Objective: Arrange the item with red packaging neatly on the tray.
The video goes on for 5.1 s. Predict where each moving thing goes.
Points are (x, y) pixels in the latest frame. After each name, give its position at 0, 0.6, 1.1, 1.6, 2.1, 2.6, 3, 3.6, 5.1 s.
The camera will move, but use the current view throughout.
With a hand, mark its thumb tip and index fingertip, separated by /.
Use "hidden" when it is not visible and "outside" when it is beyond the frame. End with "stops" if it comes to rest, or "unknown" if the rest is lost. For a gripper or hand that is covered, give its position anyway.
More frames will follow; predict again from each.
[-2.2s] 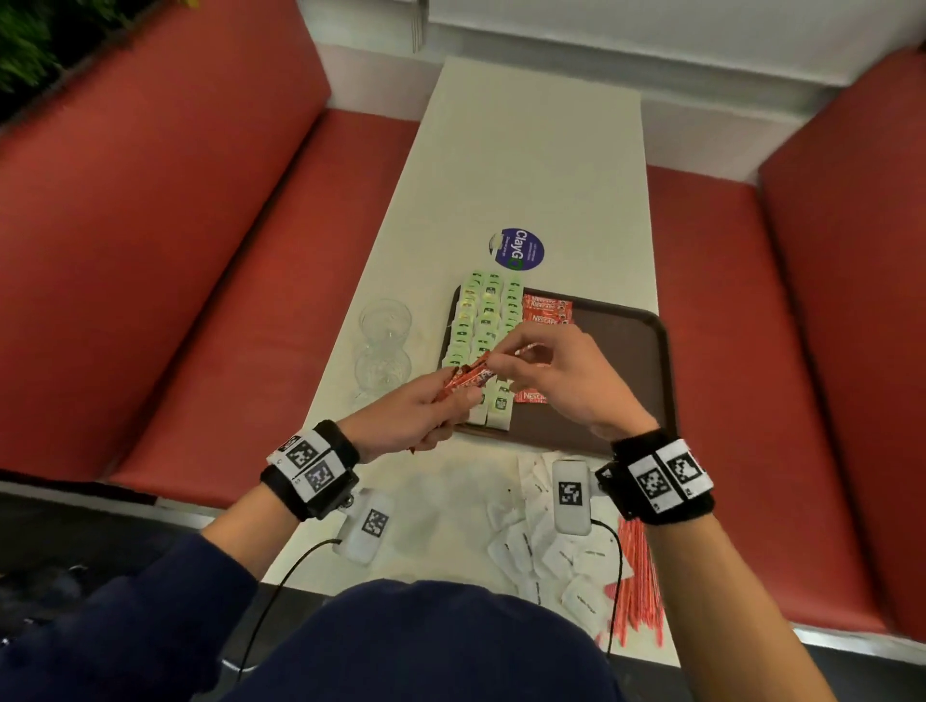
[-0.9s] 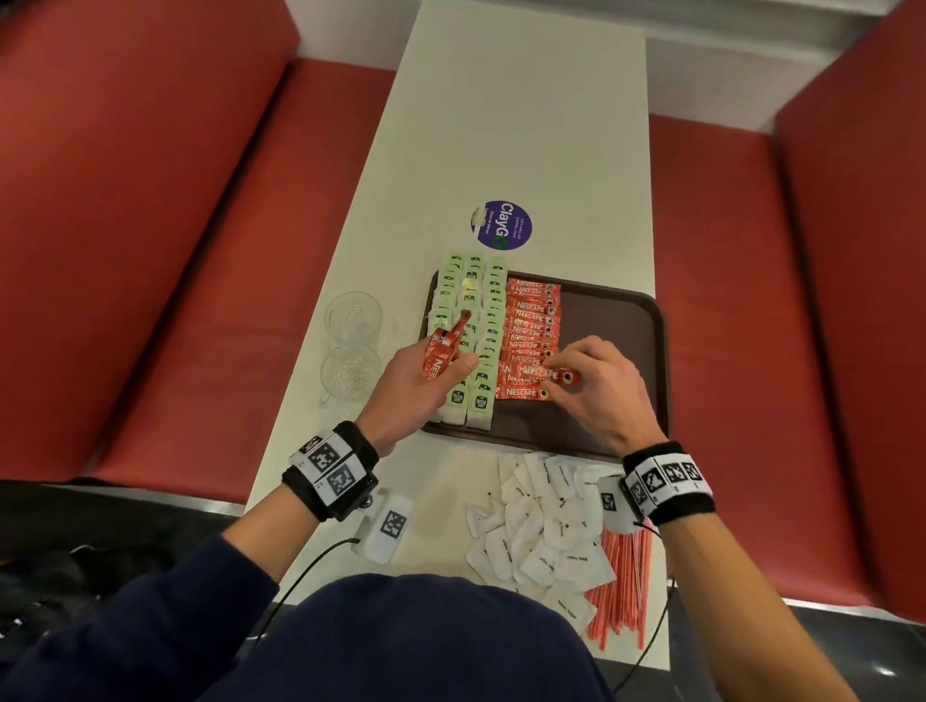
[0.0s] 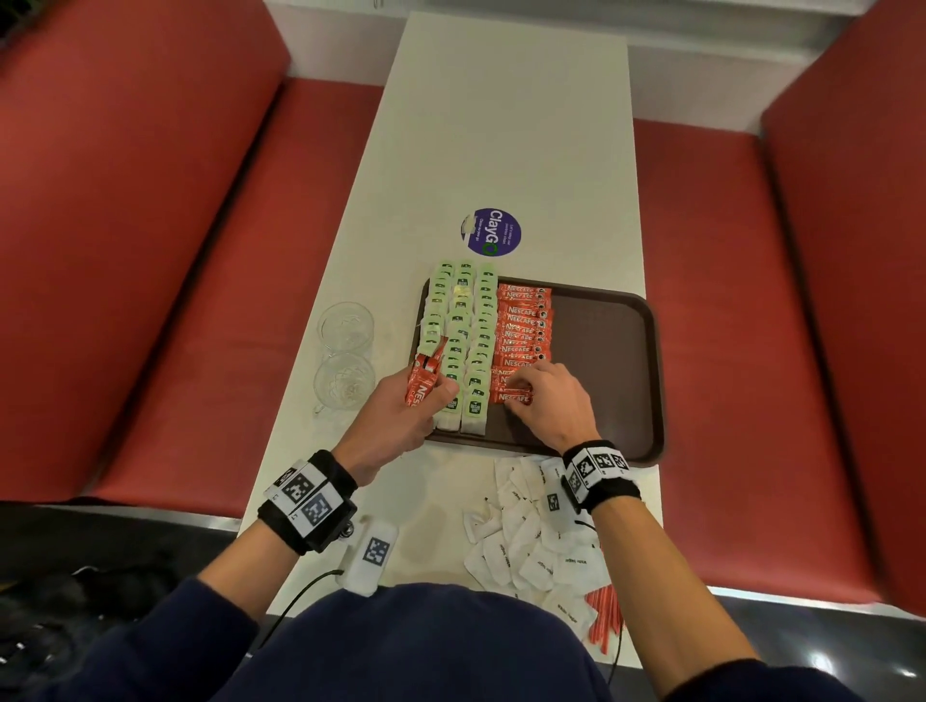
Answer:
bunch of red Nescafe sachets: (424, 378) (429, 382) (443, 402) (419, 365) (441, 365) (442, 371) (426, 382) (436, 387) (432, 364)
red Nescafe sachet: hidden hidden (467, 374) (479, 382) (500, 382) (518, 394) (513, 404) (507, 406) hidden
red Nescafe sachet: hidden hidden hidden hidden hidden hidden hidden (453, 371) (503, 383)
left hand: (451, 383)/(444, 395) (453, 383)/(450, 398) (462, 377)/(473, 403) (458, 387)/(459, 376) (479, 383)/(477, 370) (476, 378)/(473, 369) (457, 387)/(452, 392) (452, 387)/(462, 404) (463, 360)/(460, 372)
right hand: (507, 400)/(513, 384) (505, 385)/(511, 381) (478, 378)/(485, 342) (529, 385)/(518, 382) (512, 387)/(519, 359) (525, 403)/(528, 383) (518, 414)/(522, 394) (505, 382)/(504, 371) (508, 396)/(511, 370)

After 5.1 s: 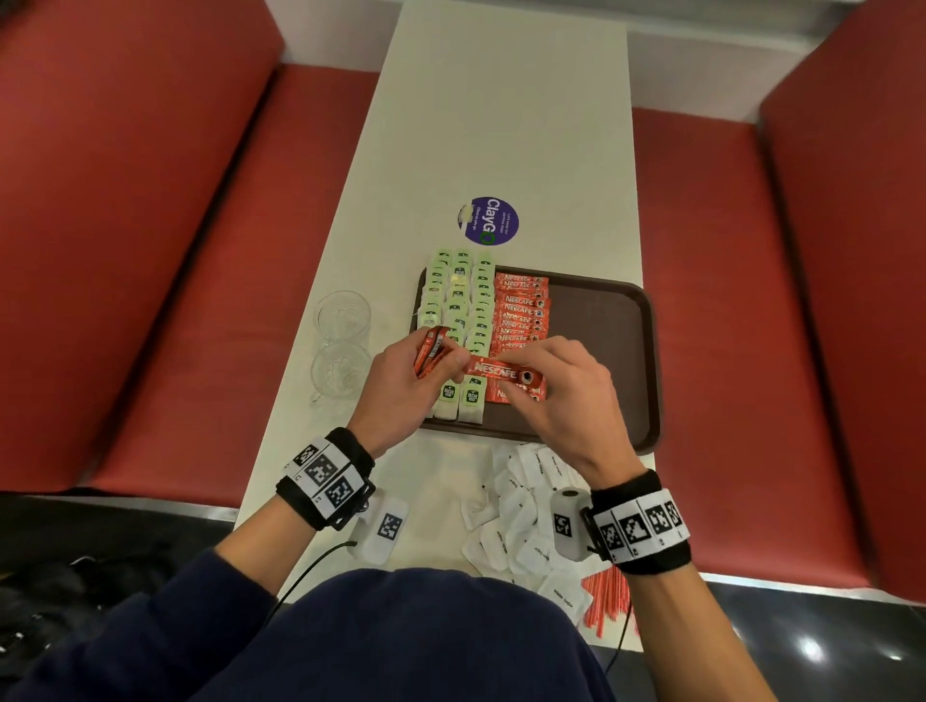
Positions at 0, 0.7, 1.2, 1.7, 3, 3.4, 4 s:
bunch of red Nescafe sachets: (430, 352) (394, 371) (410, 397) (431, 385) (427, 352) (430, 348) (412, 361)
red Nescafe sachet: (501, 371) (509, 407) (510, 399) hidden hidden hidden hidden
red Nescafe sachet: hidden hidden hidden hidden (459, 348) (480, 362) (511, 401)
left hand: (461, 348)/(458, 360) (426, 369)/(422, 384) (431, 388)/(432, 398) (465, 389)/(444, 392) (455, 347)/(451, 376) (458, 343)/(460, 367) (430, 351)/(438, 374)
right hand: (506, 384)/(509, 358) (511, 411)/(517, 391) (514, 404)/(521, 387) (460, 364)/(461, 365) (482, 385)/(489, 376) (485, 384)/(493, 359) (522, 414)/(522, 395)

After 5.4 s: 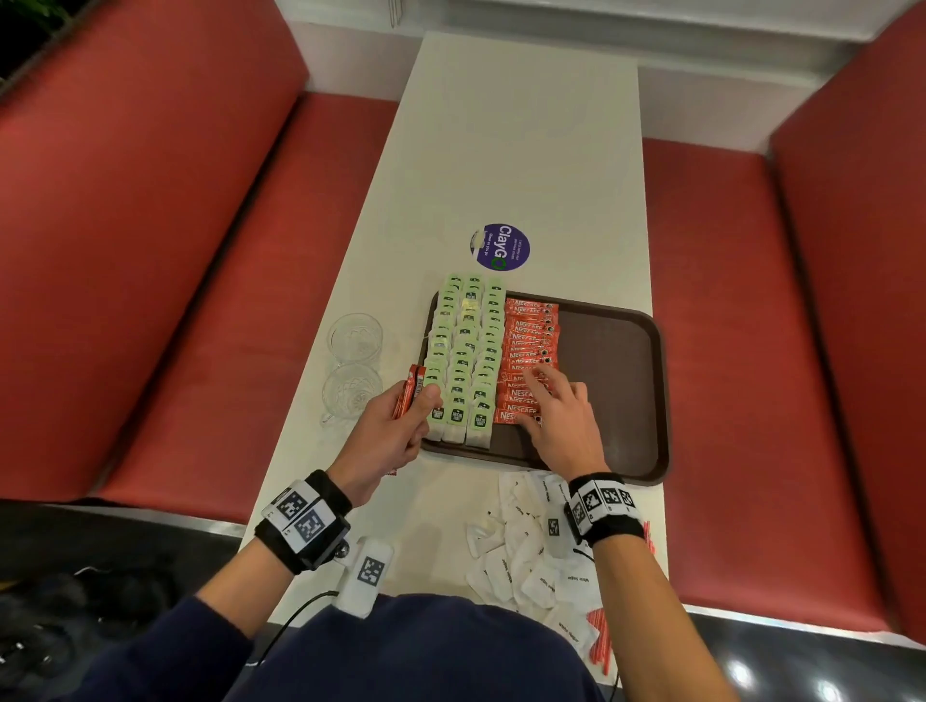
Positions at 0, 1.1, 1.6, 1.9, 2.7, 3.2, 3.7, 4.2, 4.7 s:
bunch of red Nescafe sachets: (409, 392) (431, 403) (417, 409) (411, 399) (430, 378) (434, 380) (404, 398) (414, 421) (458, 428)
red Nescafe sachet: hidden hidden (465, 394) (478, 401) (487, 401) (530, 397) (517, 433) (517, 424) hidden
left hand: (431, 385)/(437, 404) (433, 395)/(424, 403) (461, 421)/(441, 416) (464, 416)/(456, 392) (476, 387)/(470, 386) (479, 383)/(473, 391) (447, 391)/(440, 403) (442, 402)/(448, 408) (477, 444)/(461, 413)
right hand: (519, 416)/(530, 372) (524, 384)/(547, 358) (487, 399)/(499, 387) (504, 405)/(521, 388) (482, 400)/(509, 382) (529, 409)/(536, 383) (517, 436)/(521, 413) (513, 429)/(521, 406) (459, 405)/(464, 397)

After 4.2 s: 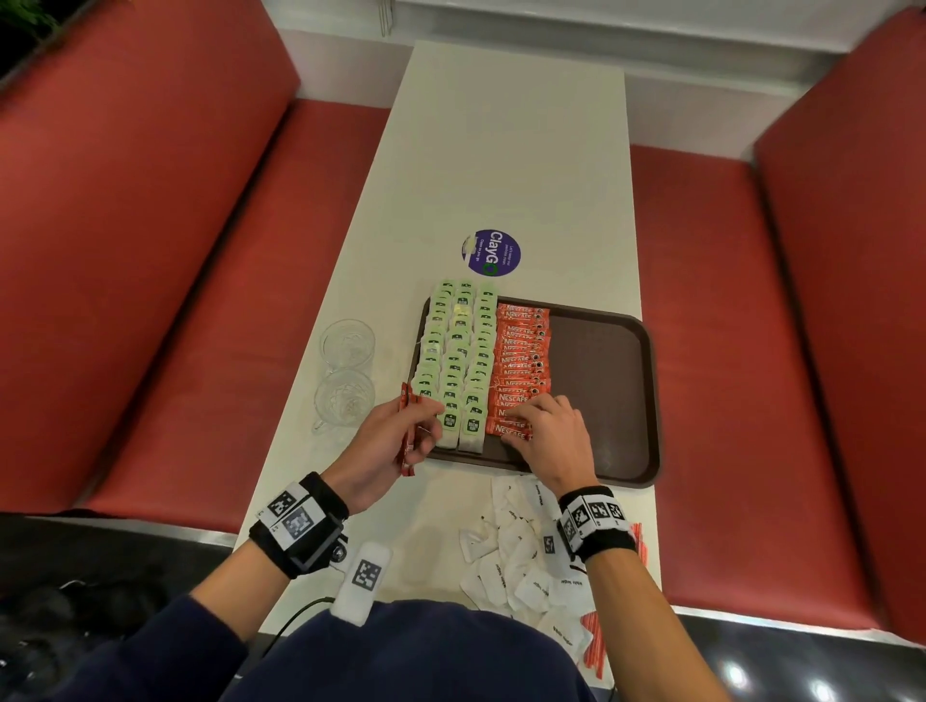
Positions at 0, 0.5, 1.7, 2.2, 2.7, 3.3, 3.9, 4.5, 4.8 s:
bunch of red Nescafe sachets: (407, 427) (450, 433) (460, 399) hidden hidden hidden hidden hidden hidden
red Nescafe sachet: hidden hidden hidden (484, 403) (528, 398) (513, 427) (509, 442) stops
red Nescafe sachet: hidden hidden hidden (458, 406) (474, 401) (464, 420) (453, 445) (473, 439) (474, 410)
left hand: (434, 407)/(440, 413) (469, 449)/(453, 418) (469, 417)/(460, 388) (461, 399)/(444, 373) (480, 403)/(490, 399) (493, 420)/(489, 421) (461, 441)/(473, 422) (477, 458)/(482, 412) (491, 415)/(483, 400)
right hand: (505, 434)/(513, 410) (450, 410)/(456, 402) (481, 421)/(497, 408) (501, 424)/(509, 404) (510, 411)/(515, 388) (515, 445)/(519, 415) (510, 450)/(513, 425) (494, 407)/(494, 393) (494, 435)/(504, 421)

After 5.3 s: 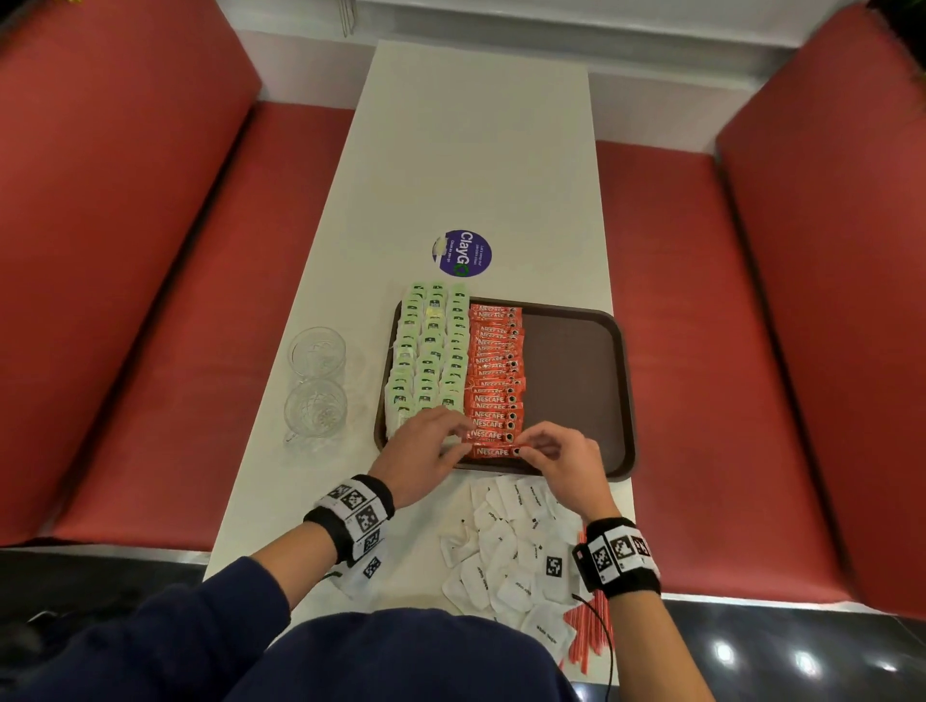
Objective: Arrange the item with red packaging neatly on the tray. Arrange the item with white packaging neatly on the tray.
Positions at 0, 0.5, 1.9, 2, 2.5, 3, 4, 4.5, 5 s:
handful of white sugar packets: hidden hidden hidden hidden hidden (442, 503) (445, 462) (429, 474) (450, 454)
pile of white sugar packets: (506, 557) (506, 557) (506, 557) (506, 557) (477, 567) (461, 561) (477, 554) stops
left hand: (466, 443)/(472, 427) (479, 488)/(492, 459) (454, 460)/(460, 455) (445, 473)/(448, 473) (462, 554)/(454, 506) (429, 528)/(411, 522) (450, 432)/(481, 441) (439, 449)/(453, 443) (484, 441)/(473, 437)
right hand: (520, 451)/(517, 445) (515, 449)/(515, 443) (555, 414)/(552, 407) (548, 457)/(553, 457) (470, 548)/(509, 483) (464, 508)/(472, 489) (439, 473)/(450, 458) (423, 517)/(446, 462) (479, 494)/(498, 475)

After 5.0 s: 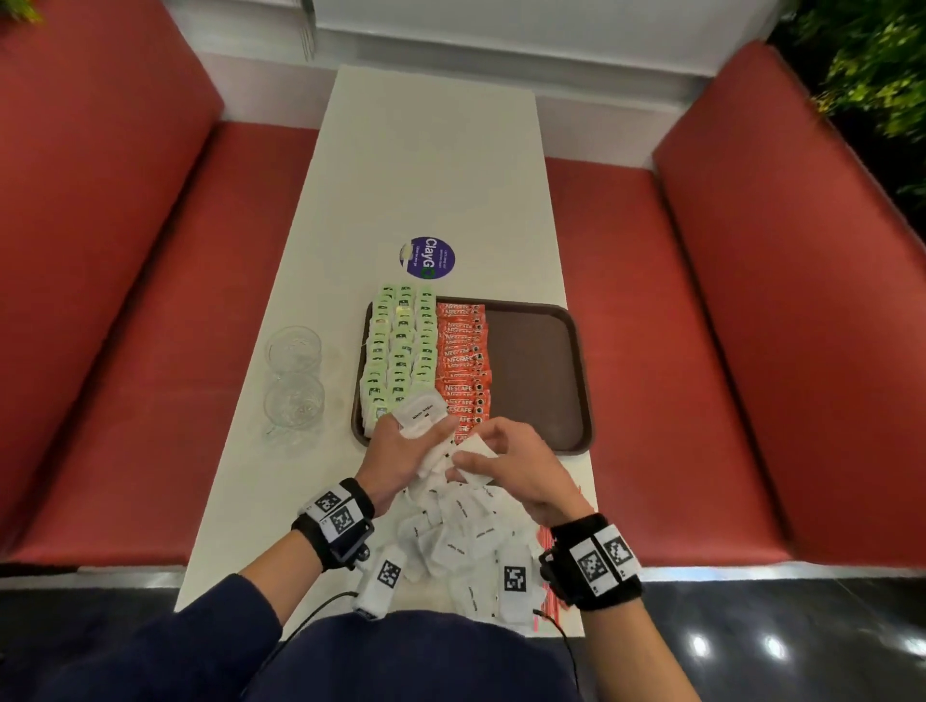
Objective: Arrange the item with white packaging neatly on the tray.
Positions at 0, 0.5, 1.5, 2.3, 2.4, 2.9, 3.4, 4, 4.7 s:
handful of white sugar packets: (425, 428) (480, 392) (427, 374) (453, 370) (459, 376) (470, 369) (453, 375) (452, 376) (461, 378)
white sugar packet: (475, 457) (521, 375) (503, 301) (512, 293) stops
white sugar packet: hidden hidden hidden (451, 337) (460, 334) (489, 324) (554, 305) (536, 303) (545, 287)
left hand: (456, 413)/(445, 414) (506, 381)/(503, 370) (443, 356)/(444, 369) (466, 351)/(469, 351) (473, 355)/(478, 352) (478, 338)/(481, 332) (459, 348)/(462, 356) (460, 348)/(462, 355) (469, 351)/(474, 360)
right hand: (453, 460)/(470, 445) (520, 367)/(522, 353) (514, 305)/(513, 297) (468, 304)/(466, 298) (461, 335)/(463, 320) (489, 337)/(494, 330) (565, 313)/(566, 302) (547, 313)/(560, 294) (500, 305)/(501, 311)

